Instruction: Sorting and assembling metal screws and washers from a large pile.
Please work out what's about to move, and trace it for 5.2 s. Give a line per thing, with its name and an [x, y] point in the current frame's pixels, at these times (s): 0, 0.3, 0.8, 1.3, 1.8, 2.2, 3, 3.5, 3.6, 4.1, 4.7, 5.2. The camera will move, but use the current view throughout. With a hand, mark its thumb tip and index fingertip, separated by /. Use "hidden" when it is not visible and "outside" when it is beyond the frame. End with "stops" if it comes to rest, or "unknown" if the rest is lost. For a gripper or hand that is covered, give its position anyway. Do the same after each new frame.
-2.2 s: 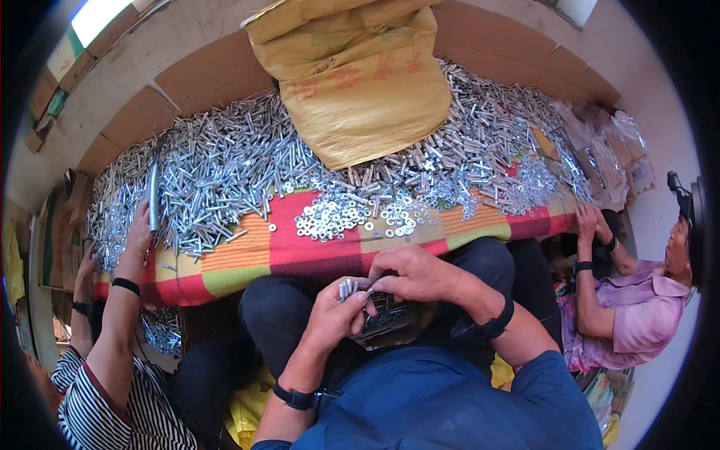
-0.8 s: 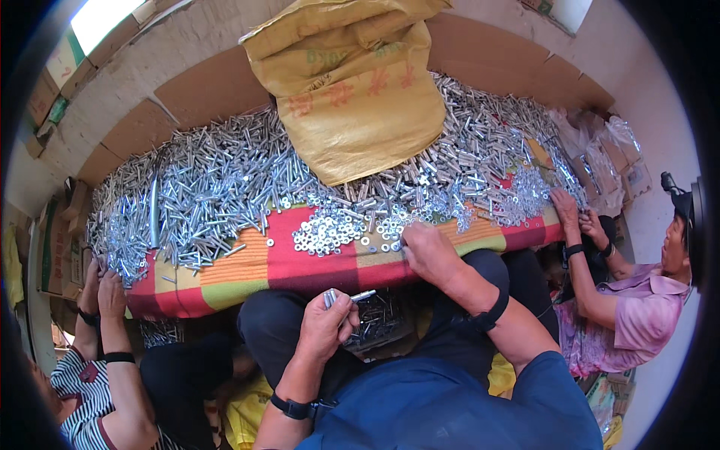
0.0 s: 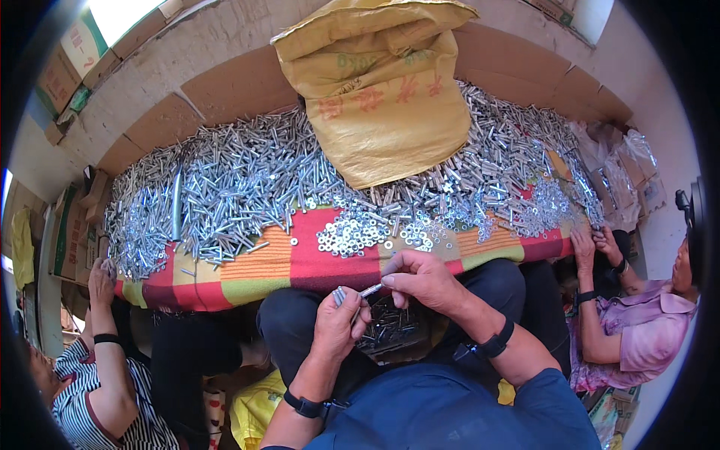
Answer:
bunch of silver bolts: [340, 296] [342, 297] [344, 299] [338, 297] [337, 295] [337, 295] [338, 296] [340, 297] [340, 297] [340, 299] [354, 300] [353, 298]
left hand: [354, 291]/[361, 302] [357, 293]/[363, 305] [359, 295]/[363, 308] [352, 292]/[359, 303] [350, 291]/[357, 301] [350, 290]/[357, 300] [352, 290]/[359, 302] [356, 291]/[361, 303] [356, 292]/[361, 303] [357, 293]/[361, 305] [366, 297]/[377, 307] [367, 297]/[378, 301]
right hand: [388, 281]/[386, 278] [390, 285]/[386, 283] [389, 292]/[385, 289] [383, 281]/[382, 281] [382, 245]/[388, 237] [389, 245]/[394, 238] [386, 288]/[385, 284] [384, 289]/[387, 296] [383, 287]/[387, 291] [384, 304]/[389, 302] [411, 229]/[410, 225] [407, 233]/[411, 227]

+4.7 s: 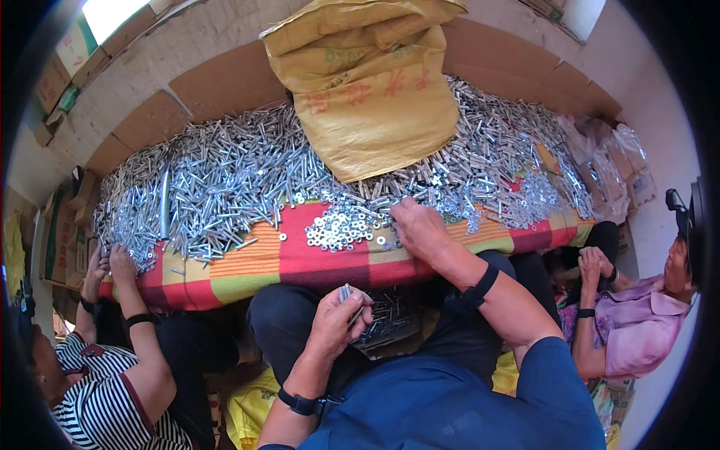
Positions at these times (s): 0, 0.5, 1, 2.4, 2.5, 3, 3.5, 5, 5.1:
bunch of silver bolts: [345, 294] [344, 292] [347, 294] [359, 301] [356, 300] [350, 297] [346, 299] [338, 293] [337, 293]
silver bolt sleeve: hidden hidden [374, 258] [377, 299] [377, 297] [374, 300] [370, 302] [367, 290] [366, 289]
left hand: [357, 291]/[368, 301] [358, 291]/[370, 295] [361, 291]/[371, 292] [375, 304]/[382, 306] [372, 301]/[381, 303] [361, 292]/[371, 310] [358, 296]/[367, 315] [352, 291]/[361, 301] [352, 291]/[360, 301]
right hand: [401, 222]/[399, 218] [396, 226]/[400, 220] [384, 265]/[372, 252] [380, 292]/[381, 287] [382, 299]/[383, 294] [382, 299]/[382, 294] [380, 302]/[379, 298] [406, 257]/[406, 250] [401, 260]/[402, 255]

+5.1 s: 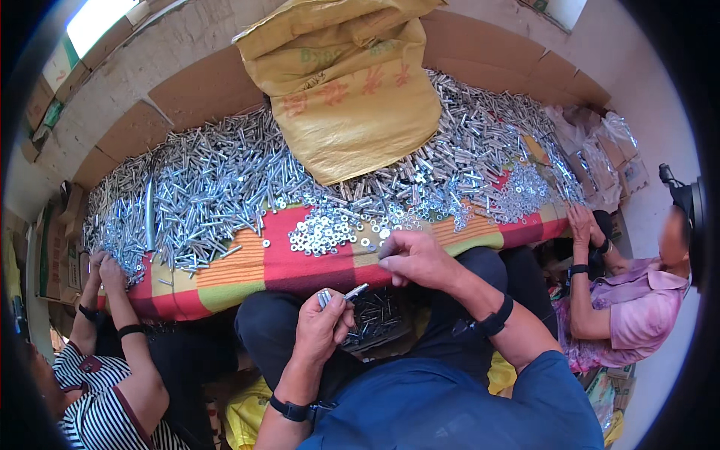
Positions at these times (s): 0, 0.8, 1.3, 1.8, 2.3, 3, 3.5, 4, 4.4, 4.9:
right hand: [388, 261]/[388, 256] [368, 280]/[367, 277] [365, 285]/[361, 284] [367, 225]/[375, 220] [373, 238]/[375, 232] [366, 284]/[359, 281] [364, 290]/[358, 285] [363, 284]/[364, 287] [364, 298]/[365, 284] [367, 292]/[373, 297]

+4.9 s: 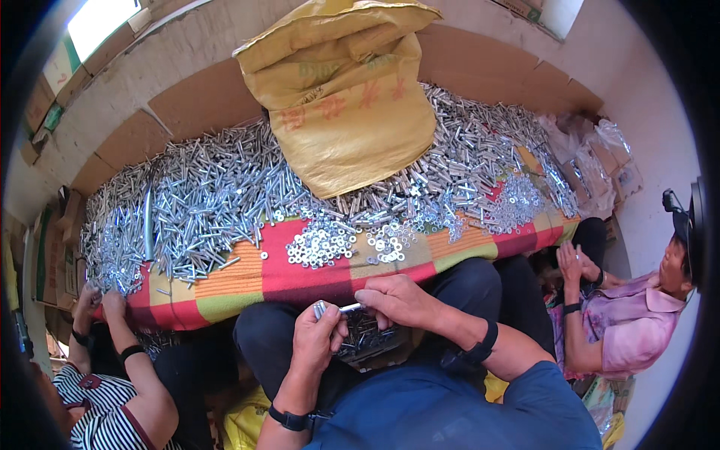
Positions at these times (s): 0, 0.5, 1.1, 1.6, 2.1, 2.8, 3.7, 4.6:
bunch of silver bolts: [319, 309] [327, 308] [335, 309] [341, 315] [351, 319] [330, 311] [327, 310] [317, 307]
silver bolt sleeve: hidden hidden [365, 263] [352, 303] [366, 317] [359, 309] [355, 307] [345, 301]
left hand: [334, 305]/[340, 317] [338, 306]/[352, 313] [346, 309]/[359, 314] [353, 315]/[364, 318] [365, 325]/[373, 327] [343, 307]/[352, 323] [339, 305]/[349, 320] [327, 301]/[339, 314]
right hand: [362, 303]/[369, 308] [386, 227]/[388, 220] [373, 267]/[365, 258] [365, 298]/[361, 297] [373, 318]/[370, 317] [405, 251]/[407, 248] [403, 258]/[402, 254] [365, 288]/[362, 287]

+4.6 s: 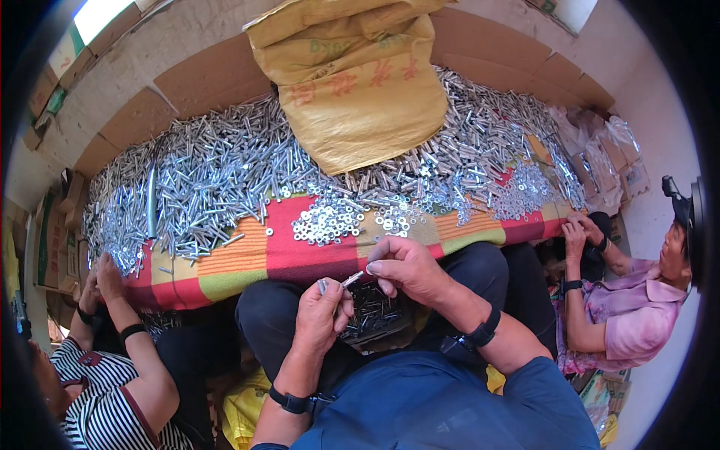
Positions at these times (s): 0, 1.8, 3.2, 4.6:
bunch of silver bolts: [322, 286] hidden [334, 289] [344, 291]
silver bolt sleeve: [351, 280] [351, 281] [363, 288] hidden
small silver washer: [370, 269] [362, 277] [375, 285] hidden
right hand: [372, 267]/[369, 266] [366, 280]/[363, 274] [373, 252]/[381, 258] [365, 289]/[360, 282]

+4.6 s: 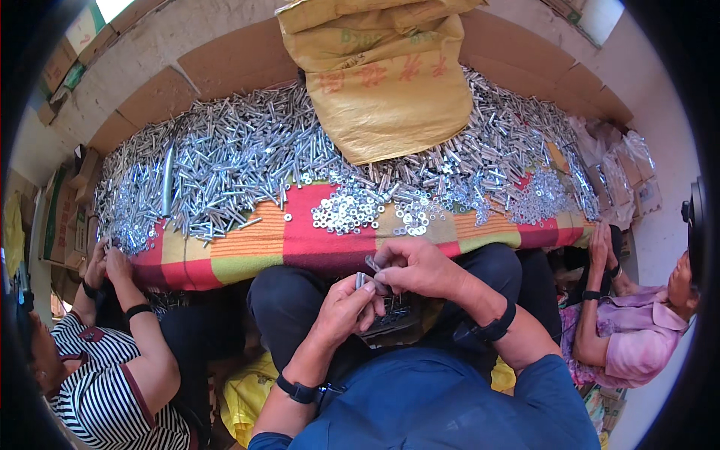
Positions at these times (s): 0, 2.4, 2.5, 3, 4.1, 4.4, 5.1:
silver bolt sleeve: [372, 264] [382, 278] [382, 278] [383, 277] [377, 275] [379, 275] [385, 283]
small silver washer: hidden hidden hidden hidden [387, 267] [389, 267] [396, 279]
right hand: [382, 280]/[377, 274] [434, 216]/[436, 213] [433, 217]/[436, 213] [429, 221]/[431, 217] [391, 265]/[390, 264] [395, 263]/[392, 262] [401, 272]/[396, 270]

